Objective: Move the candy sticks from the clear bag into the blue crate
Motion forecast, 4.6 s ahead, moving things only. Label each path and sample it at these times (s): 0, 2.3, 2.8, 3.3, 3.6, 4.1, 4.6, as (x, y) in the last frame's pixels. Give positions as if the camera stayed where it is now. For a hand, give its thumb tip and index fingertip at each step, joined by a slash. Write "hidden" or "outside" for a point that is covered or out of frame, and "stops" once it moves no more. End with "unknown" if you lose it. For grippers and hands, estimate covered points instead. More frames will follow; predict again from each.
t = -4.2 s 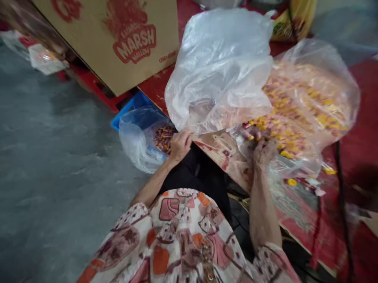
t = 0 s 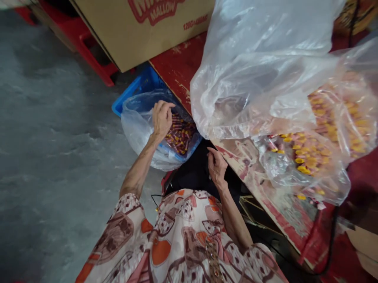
clear plastic crate liner bag: (152, 132) (176, 141) stops
left hand: (170, 107)/(173, 108) (236, 101)/(237, 93) (248, 134)/(246, 128) (227, 107)/(228, 94) (233, 113)/(239, 100) (274, 141)/(278, 138) (257, 151)/(258, 148)
right hand: (210, 154)/(205, 149) (279, 166)/(277, 157) (277, 164)/(274, 159) (292, 167)/(294, 161) (287, 161)/(274, 165) (285, 160)/(274, 165) (293, 166)/(278, 167)

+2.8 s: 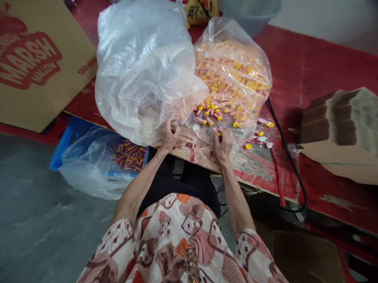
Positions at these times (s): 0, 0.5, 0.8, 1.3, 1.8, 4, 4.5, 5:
left hand: (178, 124)/(175, 120) (146, 113)/(139, 103) (154, 115)/(149, 104) (200, 118)/(203, 114) (194, 132)/(193, 130) unknown
right hand: (217, 133)/(215, 131) (229, 130)/(229, 124) (224, 127)/(219, 136) (221, 127)/(218, 135) (227, 128)/(222, 135) stops

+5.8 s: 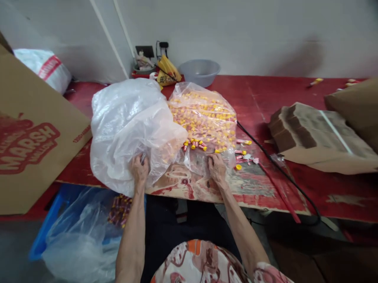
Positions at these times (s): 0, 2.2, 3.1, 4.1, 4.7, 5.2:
right hand: (210, 158)/(206, 157) (206, 150)/(204, 148) (203, 151)/(201, 149) (199, 148)/(197, 144) (192, 157)/(191, 157) (197, 152)/(195, 154)

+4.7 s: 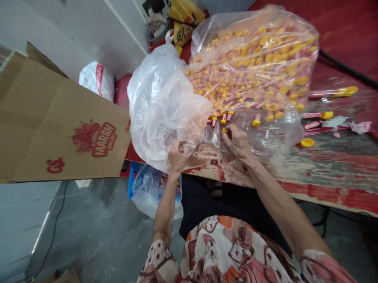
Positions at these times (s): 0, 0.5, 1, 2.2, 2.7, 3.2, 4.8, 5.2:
pink candy stick with yellow cap: (226, 131) (233, 125) (215, 134) (207, 144) hidden hidden hidden hidden
pink candy stick with yellow cap: hidden hidden (214, 151) (204, 157) hidden hidden hidden hidden
pink candy stick with yellow cap: hidden hidden hidden hidden hidden hidden (166, 185) (186, 166)
left hand: (182, 147)/(186, 142) (169, 134)/(168, 130) (213, 134)/(210, 133) (210, 143)/(208, 140) (208, 146)/(208, 144) (208, 143)/(207, 143) (165, 183)/(164, 186) (185, 167)/(184, 166)
right hand: (223, 132)/(222, 133) (229, 126)/(227, 128) (222, 124)/(225, 132) (235, 127)/(231, 121) (232, 129)/(229, 124) (234, 127)/(231, 122) (239, 130)/(238, 126) (238, 129)/(237, 125)

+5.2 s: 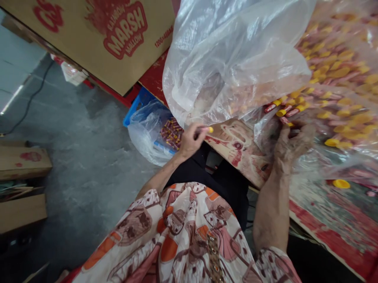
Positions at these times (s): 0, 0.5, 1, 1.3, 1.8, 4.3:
left hand: (205, 130)/(203, 129) (237, 139)/(236, 141) (235, 138)/(237, 138) (241, 140)/(245, 142) (206, 130)/(208, 131) (213, 91)/(210, 75)
right hand: (284, 128)/(287, 124) (284, 129)/(285, 125) (283, 129)/(284, 125) (283, 126)/(283, 124) (281, 127)/(281, 123) (276, 121)/(270, 118)

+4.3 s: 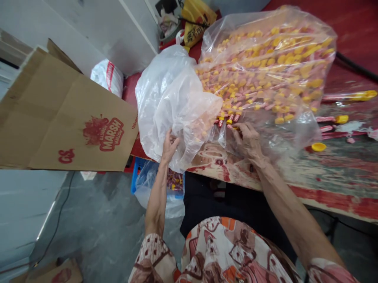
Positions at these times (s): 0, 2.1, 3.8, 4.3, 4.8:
left hand: (180, 136)/(173, 128) (221, 147)/(219, 147) (182, 122)/(179, 121) (183, 129)/(181, 129) (180, 134)/(178, 133)
right hand: (233, 130)/(229, 129) (239, 122)/(239, 121) (229, 126)/(225, 125) (228, 130)/(224, 127) (230, 127)/(226, 129)

